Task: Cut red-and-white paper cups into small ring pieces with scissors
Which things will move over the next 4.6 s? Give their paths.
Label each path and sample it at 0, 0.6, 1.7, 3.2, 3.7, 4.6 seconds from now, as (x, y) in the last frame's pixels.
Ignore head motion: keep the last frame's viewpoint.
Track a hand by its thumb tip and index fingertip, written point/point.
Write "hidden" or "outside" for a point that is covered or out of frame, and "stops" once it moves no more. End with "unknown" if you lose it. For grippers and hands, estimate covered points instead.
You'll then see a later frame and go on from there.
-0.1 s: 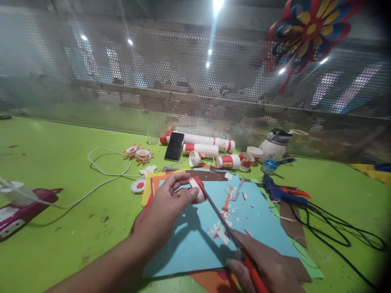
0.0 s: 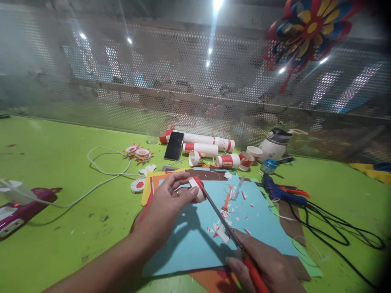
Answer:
left hand: (198, 185)/(190, 176) (200, 186)/(190, 175) (204, 190)/(197, 180) (205, 192)/(197, 181) (202, 187)/(198, 180) (197, 184)/(197, 179)

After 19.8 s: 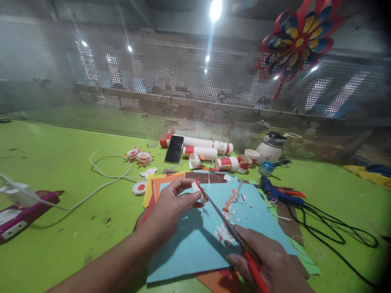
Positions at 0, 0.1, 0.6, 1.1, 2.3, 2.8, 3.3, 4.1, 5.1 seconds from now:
red-handled scissors: (240, 243) (240, 243) (241, 244) (240, 241) (239, 242) (239, 243) (240, 243) (240, 242) (241, 230)
left hand: (203, 191)/(200, 186) (204, 192)/(199, 186) (200, 188)/(196, 183) (201, 188)/(197, 184) (202, 189)/(198, 183) (205, 192)/(198, 185) (204, 192)/(197, 182) (207, 194)/(192, 183) (201, 202)/(201, 178)
right hand: (231, 253)/(228, 237) (231, 252)/(229, 237) (231, 255)/(228, 235) (230, 255)/(228, 234) (231, 256)/(227, 236) (229, 255)/(227, 237) (230, 255)/(228, 238) (229, 254)/(230, 236) (231, 229)/(228, 224)

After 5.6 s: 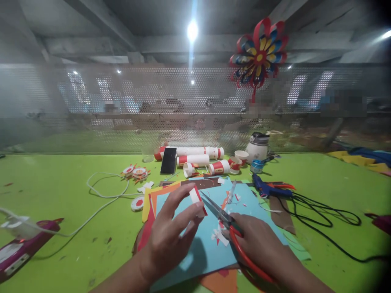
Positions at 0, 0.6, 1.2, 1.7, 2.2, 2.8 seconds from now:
red-handled scissors: (231, 225) (232, 228) (230, 227) (234, 215) (238, 204) (237, 203)
red-and-white paper cup bottom piece: (197, 202) (205, 215) (199, 199) (188, 196) (189, 198) (201, 227)
left hand: (191, 217)/(202, 205) (193, 226)/(207, 213) (198, 210)/(194, 188) (186, 191)/(193, 183) (189, 187)/(195, 192) (212, 244)/(204, 217)
right hand: (229, 228)/(231, 229) (228, 231)/(232, 229) (228, 230)/(232, 227) (232, 218)/(235, 210) (237, 208)/(239, 200) (241, 207)/(240, 199)

